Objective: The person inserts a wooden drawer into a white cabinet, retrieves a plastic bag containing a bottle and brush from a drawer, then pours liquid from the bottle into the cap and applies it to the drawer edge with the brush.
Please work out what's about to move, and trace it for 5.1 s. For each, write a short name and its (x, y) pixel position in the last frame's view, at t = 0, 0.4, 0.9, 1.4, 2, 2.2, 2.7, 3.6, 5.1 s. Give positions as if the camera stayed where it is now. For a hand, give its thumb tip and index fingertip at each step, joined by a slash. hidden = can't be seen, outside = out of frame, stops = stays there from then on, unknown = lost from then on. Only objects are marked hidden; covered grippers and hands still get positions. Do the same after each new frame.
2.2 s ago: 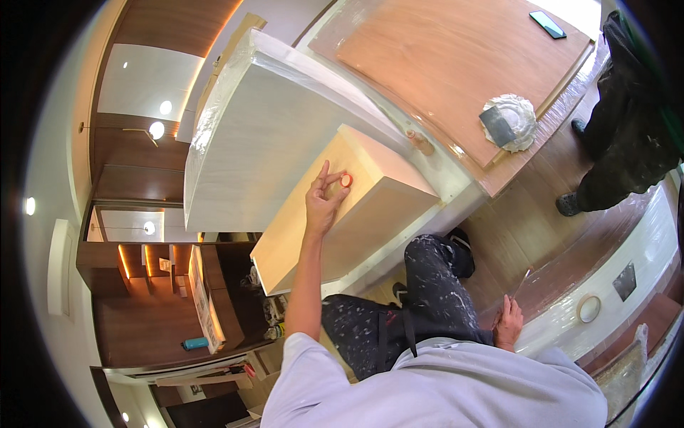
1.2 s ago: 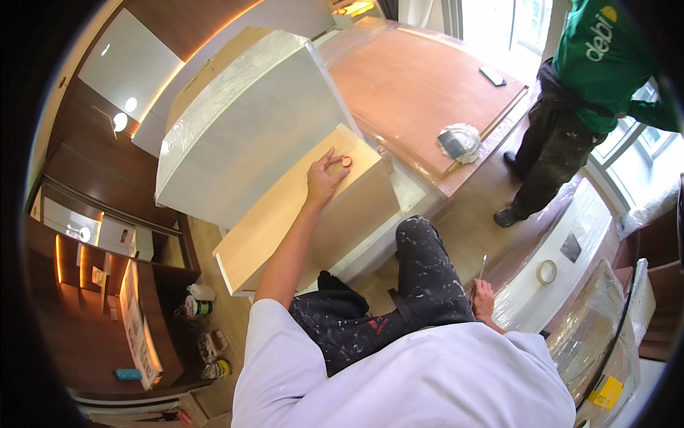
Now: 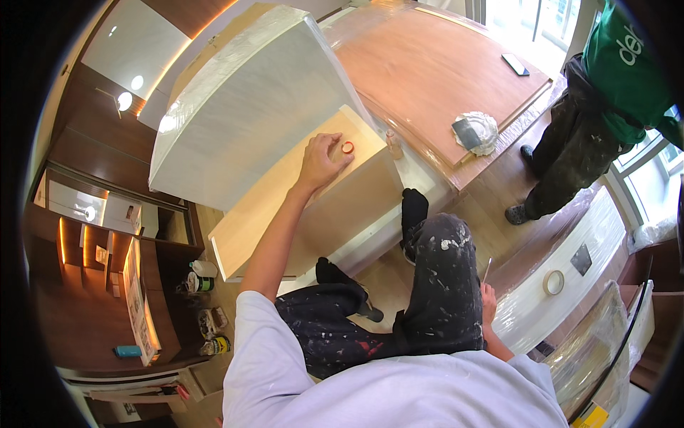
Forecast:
small red bottle cap: (347, 148) (347, 147) (351, 143) (300, 199) (306, 251) (299, 251) (309, 248) (311, 243) (313, 239)
thin wooden paintbrush: (484, 281) (484, 280) hidden hidden (359, 173) (357, 199) (367, 214) (392, 201) (414, 187)
left hand: (351, 156)/(341, 137) (351, 156)/(342, 140) (357, 148)/(350, 139) (309, 211)/(303, 194) (313, 261)/(301, 242) (312, 260)/(297, 242) (318, 255)/(301, 240) (319, 249)/(309, 237) (322, 246)/(309, 233)
right hand: (476, 292)/(478, 282) (476, 292)/(478, 282) (472, 291)/(478, 279) (507, 238)/(512, 224) (368, 166)/(359, 163) (366, 196)/(344, 188) (358, 222)/(347, 212) (366, 207)/(356, 199) (376, 195)/(364, 187)

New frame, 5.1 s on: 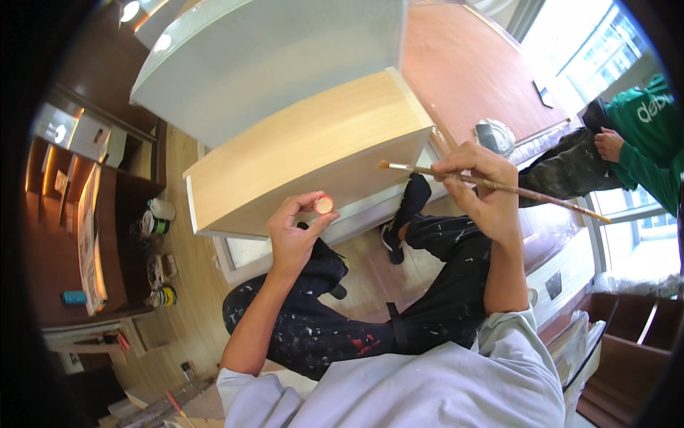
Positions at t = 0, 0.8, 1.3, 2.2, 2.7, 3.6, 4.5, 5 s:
small red bottle cap: (324, 204) (349, 224) (351, 221) (355, 226) (356, 229) (341, 217) (349, 225) (344, 221)
thin wooden paintbrush: (495, 185) (449, 226) (448, 229) (458, 219) (460, 201) (454, 217) (452, 239) (450, 219)
left hand: (333, 215)/(320, 196) (359, 237)/(345, 212) (361, 235)/(347, 212) (365, 242)/(352, 217) (365, 243)/(353, 217) (350, 234)/(335, 207) (360, 239)/(344, 215) (353, 237)/(339, 210)
right hand: (446, 179)/(437, 166) (393, 225)/(379, 215) (395, 229)/(377, 217) (394, 226)/(384, 216) (393, 217)/(390, 212) (403, 224)/(389, 211) (405, 237)/(378, 231) (409, 225)/(385, 219)

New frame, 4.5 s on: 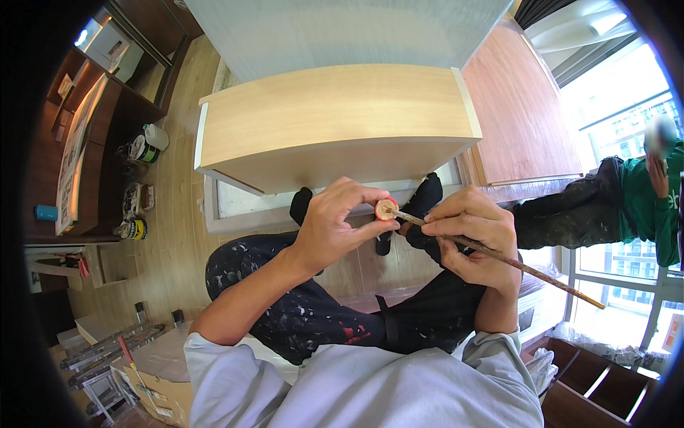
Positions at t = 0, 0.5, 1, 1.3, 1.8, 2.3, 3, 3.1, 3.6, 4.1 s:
small red bottle cap: (386, 209) (383, 203) (380, 201) (380, 202) (383, 205) (388, 212) (379, 199) (379, 201) (376, 196) (366, 183)
thin wooden paintbrush: (495, 255) (501, 236) (505, 232) (501, 217) (511, 232) (511, 238) (511, 238) (509, 239) (497, 244) (497, 234)
left hand: (392, 227)/(386, 197) (386, 223)/(382, 190) (385, 220)/(378, 187) (384, 220)/(379, 186) (386, 221)/(381, 190) (392, 228)/(386, 196) (385, 218)/(376, 189) (384, 219)/(376, 189) (381, 214)/(373, 180) (374, 202)/(361, 169)
right hand: (446, 239)/(428, 226) (456, 229)/(441, 216) (465, 226)/(455, 216) (456, 215)/(449, 199) (452, 218)/(447, 206) (442, 225)/(437, 213) (456, 223)/(451, 212) (455, 225)/(450, 213) (449, 225)/(439, 213) (454, 219)/(444, 204)

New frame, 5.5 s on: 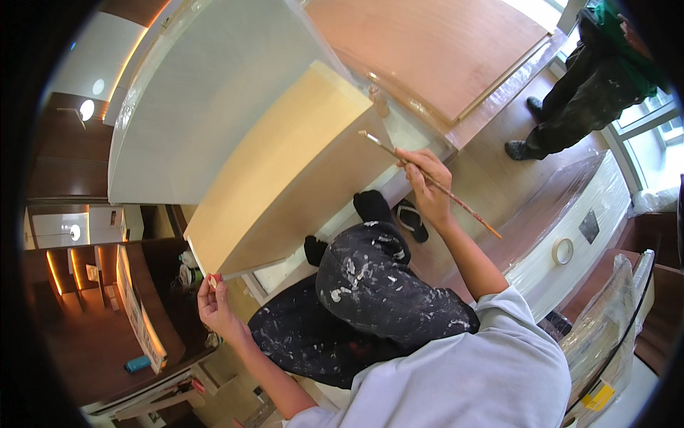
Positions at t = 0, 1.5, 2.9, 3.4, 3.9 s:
small red bottle cap: (215, 279) (200, 293) stops
thin wooden paintbrush: (430, 180) (413, 174) (418, 167) (427, 164) (430, 158)
left hand: (217, 282)/(208, 275) (202, 297)/(196, 288) stops
right hand: (408, 164)/(399, 149) (392, 165)/(381, 147) (401, 158)/(389, 142) (409, 152)/(397, 136) (411, 147)/(400, 131)

